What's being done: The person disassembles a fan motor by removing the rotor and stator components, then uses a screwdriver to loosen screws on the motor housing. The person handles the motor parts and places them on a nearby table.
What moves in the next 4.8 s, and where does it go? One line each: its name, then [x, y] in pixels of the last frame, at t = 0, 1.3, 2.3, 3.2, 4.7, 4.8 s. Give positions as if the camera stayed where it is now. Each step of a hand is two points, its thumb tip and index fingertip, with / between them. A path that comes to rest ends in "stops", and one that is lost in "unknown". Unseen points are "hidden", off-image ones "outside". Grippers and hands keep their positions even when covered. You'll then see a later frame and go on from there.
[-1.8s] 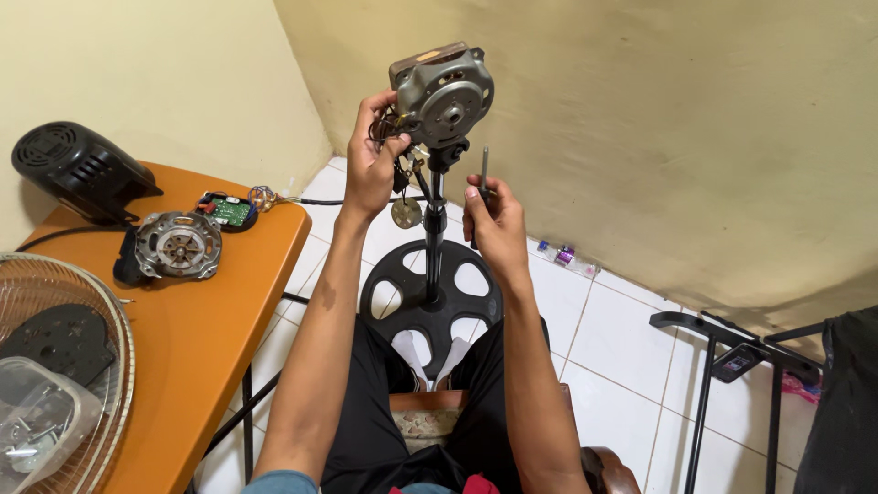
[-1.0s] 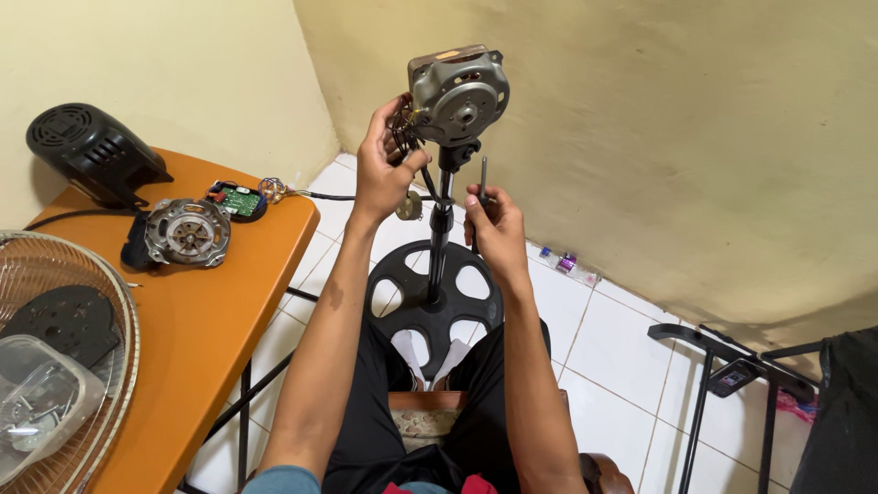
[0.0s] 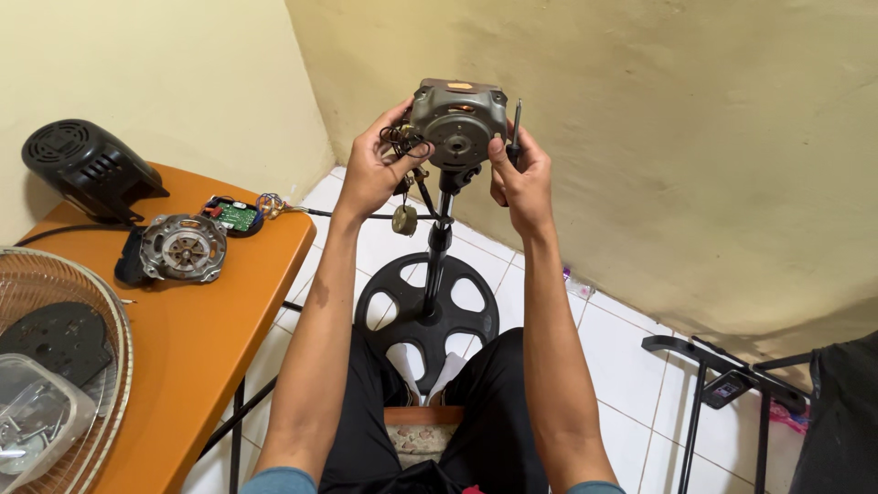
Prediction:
black-handled screwdriver: [514, 145] [471, 206] [450, 203] stops
left hand: [432, 149]/[419, 98] [443, 182]/[451, 176] [448, 171]/[447, 161] stops
right hand: [495, 140]/[492, 120] [463, 207]/[463, 197] [443, 202]/[457, 190] [450, 203]/[453, 195] [446, 208]/[451, 199] [445, 209]/[451, 199]

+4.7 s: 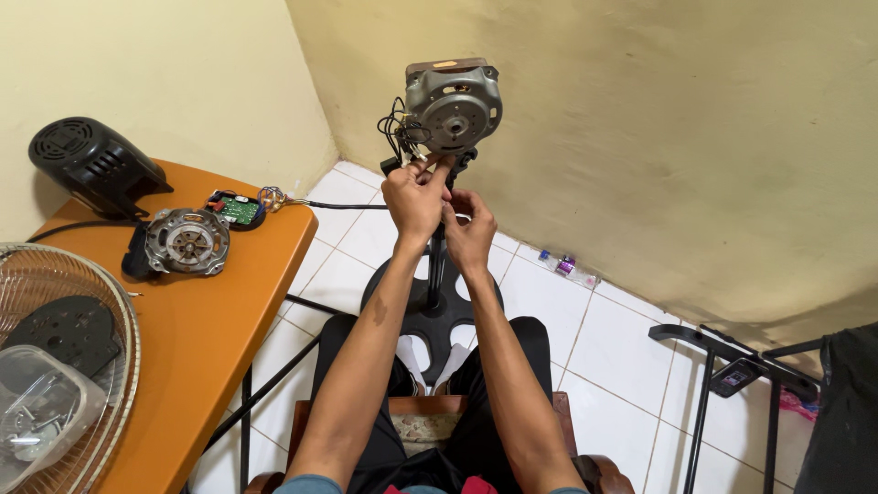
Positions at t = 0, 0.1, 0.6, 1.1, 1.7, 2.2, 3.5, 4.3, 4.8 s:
left hand: [448, 160]/[446, 156] [450, 159]/[446, 155] [450, 158]/[446, 152] [454, 158]/[450, 154] [433, 159]/[430, 155] [469, 114]/[459, 67] [463, 129]/[454, 101] [467, 127]/[461, 97] [470, 126]/[464, 101]
right hand: [447, 202]/[451, 193] [445, 203]/[451, 193] [448, 203]/[453, 191] [448, 203]/[451, 191] [448, 198]/[454, 193] [458, 194]/[447, 191] [460, 205]/[431, 220] [455, 200]/[444, 225] [446, 192]/[440, 206]

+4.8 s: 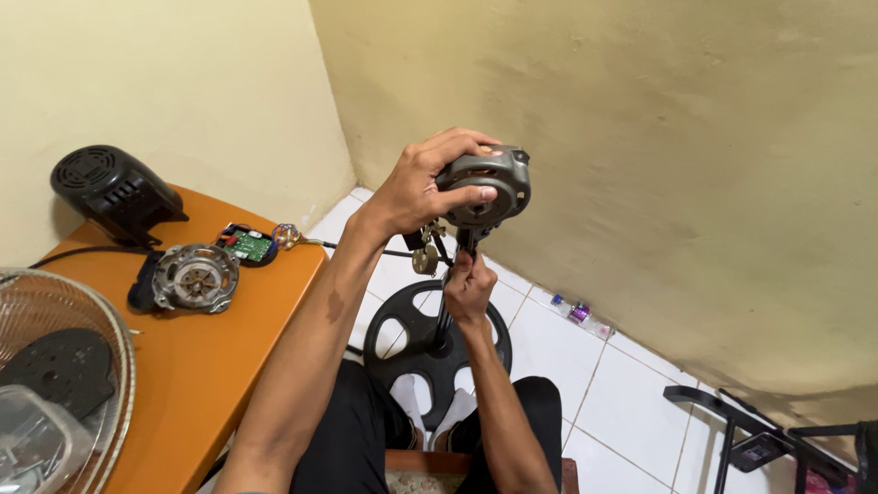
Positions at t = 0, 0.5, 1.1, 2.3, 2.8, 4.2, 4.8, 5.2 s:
black-handled screwdriver: [468, 251] [469, 255] [472, 258] [474, 260] [471, 265] [471, 260] [480, 271] hidden
left hand: [491, 199]/[487, 171] [496, 200]/[492, 163] [488, 203]/[478, 173] [489, 205]/[487, 143] [492, 204]/[495, 154] [438, 207]/[424, 204] [478, 237]/[466, 231] [476, 230]/[464, 226]
right hand: [463, 249]/[455, 260] [463, 250]/[459, 257] [468, 263]/[468, 253] [465, 269]/[470, 260] [459, 264]/[471, 265] [460, 266]/[472, 263] [457, 269]/[474, 262] [456, 279]/[465, 259]

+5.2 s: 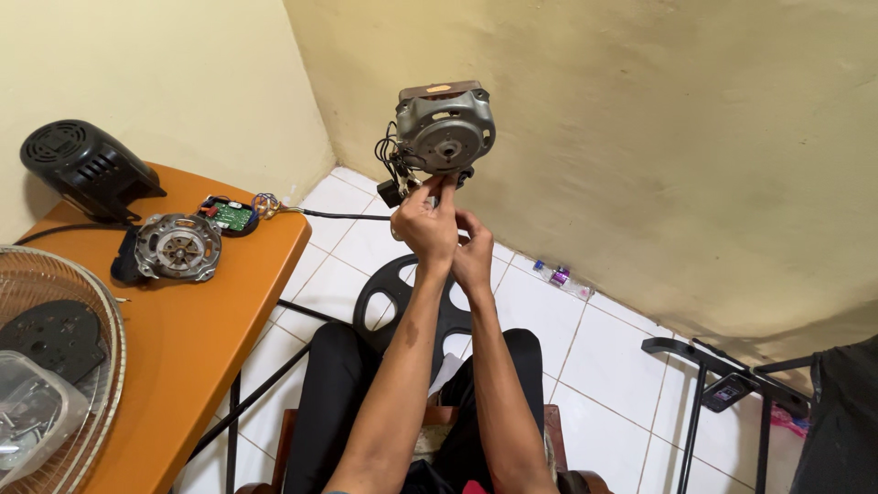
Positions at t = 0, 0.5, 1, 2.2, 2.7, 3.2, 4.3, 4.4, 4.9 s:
black-handled screwdriver: hidden hidden hidden [492, 108] [504, 115] [513, 115] [501, 106] stops
right hand: [435, 230]/[444, 212] [438, 225]/[449, 213] [437, 222]/[448, 209] [443, 104]/[454, 95] [450, 108]/[462, 98] [458, 108]/[467, 97] [448, 100]/[454, 89] [448, 99]/[454, 90] [452, 106]/[454, 92]

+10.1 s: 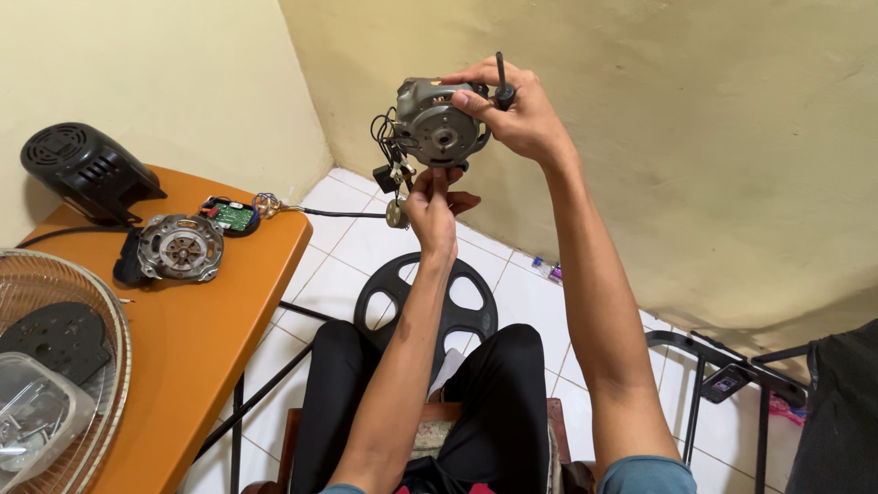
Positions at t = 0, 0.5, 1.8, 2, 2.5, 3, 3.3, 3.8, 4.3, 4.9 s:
grey metal fan motor with wires: [442, 122] [443, 123] [444, 123] [442, 122] [440, 124] [450, 123] [452, 121] [415, 148] [305, 218] [374, 200]
black-handled screwdriver: [505, 93] [506, 93] [508, 97] [506, 97] [498, 104] [503, 127] [508, 124] [482, 148] [362, 210] [432, 209]
left hand: [437, 168]/[451, 167] [441, 170]/[446, 163] [436, 194]/[443, 193] [396, 179]/[399, 175] [406, 63]/[403, 60] [419, 67]/[417, 71] [414, 61]/[417, 65] [368, 89]/[377, 88] [242, 188]/[260, 184] [316, 170]/[332, 165]
right hand: [453, 99]/[447, 84] [453, 99]/[447, 83] [457, 96]/[453, 83] [456, 94]/[451, 81] [454, 98]/[459, 84] [450, 134]/[463, 87] [449, 126]/[466, 81] [414, 154]/[437, 105] [298, 238]/[313, 177] [365, 226]/[389, 166]

